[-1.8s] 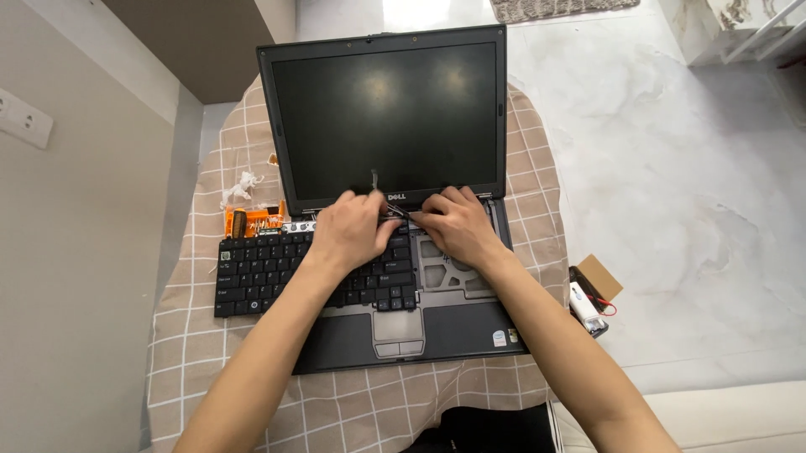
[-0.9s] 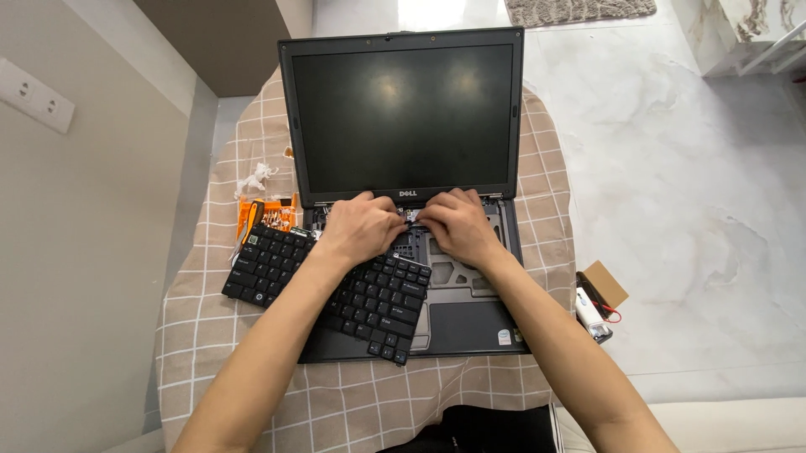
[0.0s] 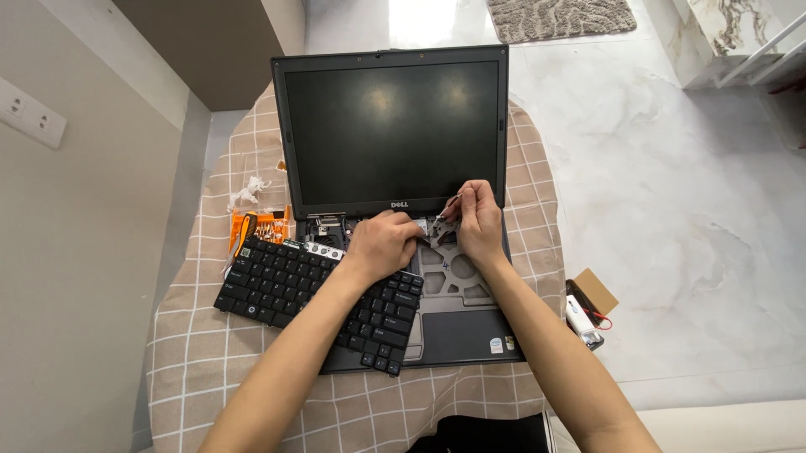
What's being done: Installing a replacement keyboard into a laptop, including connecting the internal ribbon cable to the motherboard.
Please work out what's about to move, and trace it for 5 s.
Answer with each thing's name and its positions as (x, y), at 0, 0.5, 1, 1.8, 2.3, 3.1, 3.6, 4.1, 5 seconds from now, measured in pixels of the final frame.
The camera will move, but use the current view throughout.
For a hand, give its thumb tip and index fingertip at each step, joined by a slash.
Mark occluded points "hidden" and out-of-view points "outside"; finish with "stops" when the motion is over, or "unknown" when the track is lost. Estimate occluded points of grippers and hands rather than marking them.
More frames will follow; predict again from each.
thin antenna wires: (442, 213) (442, 197) (399, 288) (399, 288) (399, 288) (407, 260) (400, 269) (390, 279) (389, 283)
left hand: (411, 239)/(418, 237) (414, 236)/(409, 230) (383, 226)/(390, 230) (396, 231)/(405, 228) (376, 242)/(381, 235) (401, 283)/(399, 281) (378, 261)/(370, 256) (372, 264)/(377, 263) (372, 261)/(372, 264)
right hand: (467, 187)/(457, 196) (480, 185)/(464, 218) (422, 243)/(405, 234) (423, 256)/(418, 247) (412, 267)/(415, 239) (426, 252)/(423, 252) (412, 255)/(411, 250) (415, 256)/(403, 260) (413, 257)/(400, 261)

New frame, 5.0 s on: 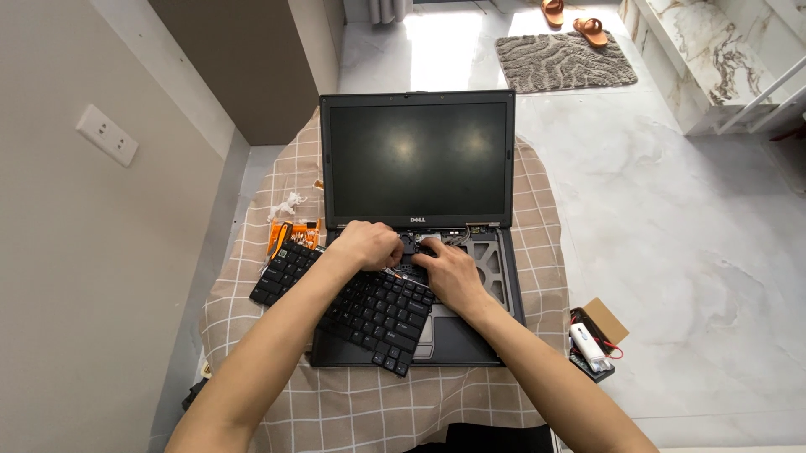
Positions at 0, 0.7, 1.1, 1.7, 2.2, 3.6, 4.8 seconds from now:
black laptop keyboard: (344, 306) (344, 306) (344, 306) (344, 306) (344, 306) (354, 293) (439, 242)
thin antenna wires: (407, 268) (412, 258) (414, 256) (413, 254) (413, 260) (412, 246) hidden
left hand: (391, 262)/(392, 265) (403, 262)/(397, 243) (403, 262)/(402, 250) (400, 259)/(405, 248) (391, 257)/(394, 264) (274, 219)/(286, 209) (289, 221)/(346, 201)
right hand: (427, 258)/(416, 262) (430, 258)/(417, 262) (430, 259)/(418, 262) (428, 258)/(416, 262) (428, 259)/(416, 262) (415, 317)/(400, 308) (527, 231)/(497, 215)

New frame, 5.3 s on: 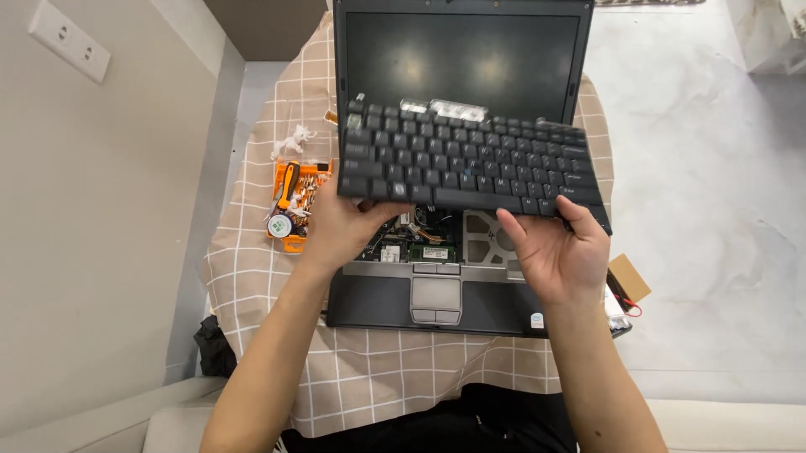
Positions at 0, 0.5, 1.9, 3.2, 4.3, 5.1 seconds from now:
black laptop keyboard: (469, 164) (458, 185) (455, 209) (458, 215) (462, 278) (489, 290)
left hand: (405, 199)/(379, 176) (359, 196)/(357, 193) (380, 234)/(379, 221) (382, 246)/(374, 236) (296, 241)/(379, 232) (374, 327)/(350, 317)
right hand: (567, 201)/(546, 173) (680, 191)/(582, 162) (550, 207)/(539, 188) (462, 279)/(462, 188) (486, 333)/(493, 207) (505, 336)/(522, 243)

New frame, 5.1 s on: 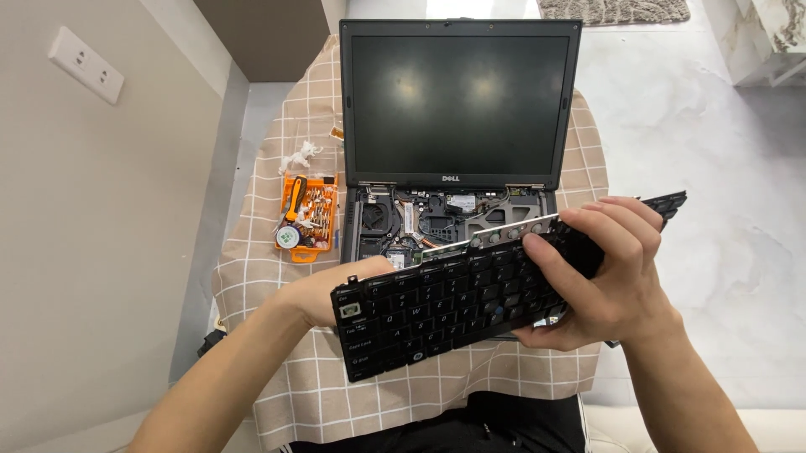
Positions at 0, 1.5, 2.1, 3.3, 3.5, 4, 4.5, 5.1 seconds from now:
black laptop keyboard: (497, 289) (594, 377) (460, 332) (455, 224) stops
left hand: (391, 325)/(369, 315) (428, 333)/(420, 320) (386, 328)/(365, 328) (386, 234)/(372, 243) (383, 227)/(366, 238) (382, 222)/(371, 233) (387, 226)/(380, 227) (391, 227)/(385, 226)
right hand: (517, 328)/(529, 240) (708, 430)/(698, 431) (447, 333)/(464, 319) (444, 251)/(442, 198) (440, 248)/(442, 188) (442, 195)/(451, 179) (442, 197)/(463, 196) (436, 208)/(456, 198)

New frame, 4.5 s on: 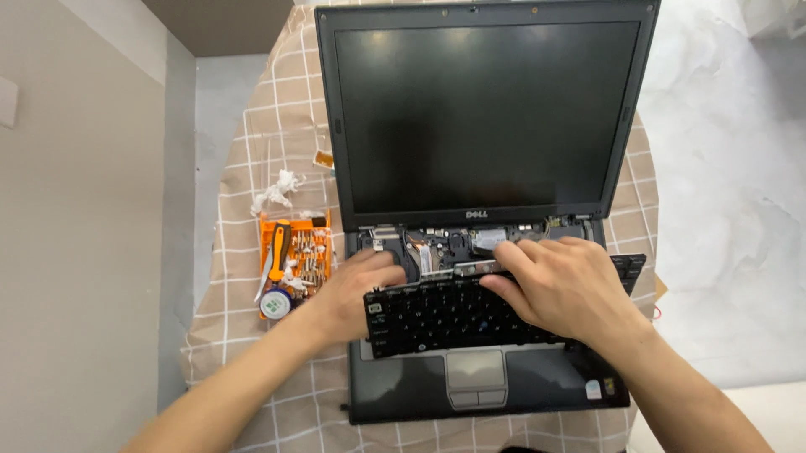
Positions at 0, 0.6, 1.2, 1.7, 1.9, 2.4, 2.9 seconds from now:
black laptop keyboard: (500, 306) (502, 319) (518, 341) (517, 343) (515, 336) stops
left hand: (403, 300)/(393, 300) (411, 309)/(402, 304) (422, 296)/(397, 306) (404, 297)/(397, 305) (402, 296)/(420, 293) (414, 303)/(412, 305) (405, 301)/(396, 310)
right hand: (483, 279)/(509, 272) (485, 316)/(510, 296) (492, 351)/(518, 325) (493, 348)/(524, 332) (495, 350)/(523, 331) (493, 344)/(526, 327) (492, 341)/(526, 328)

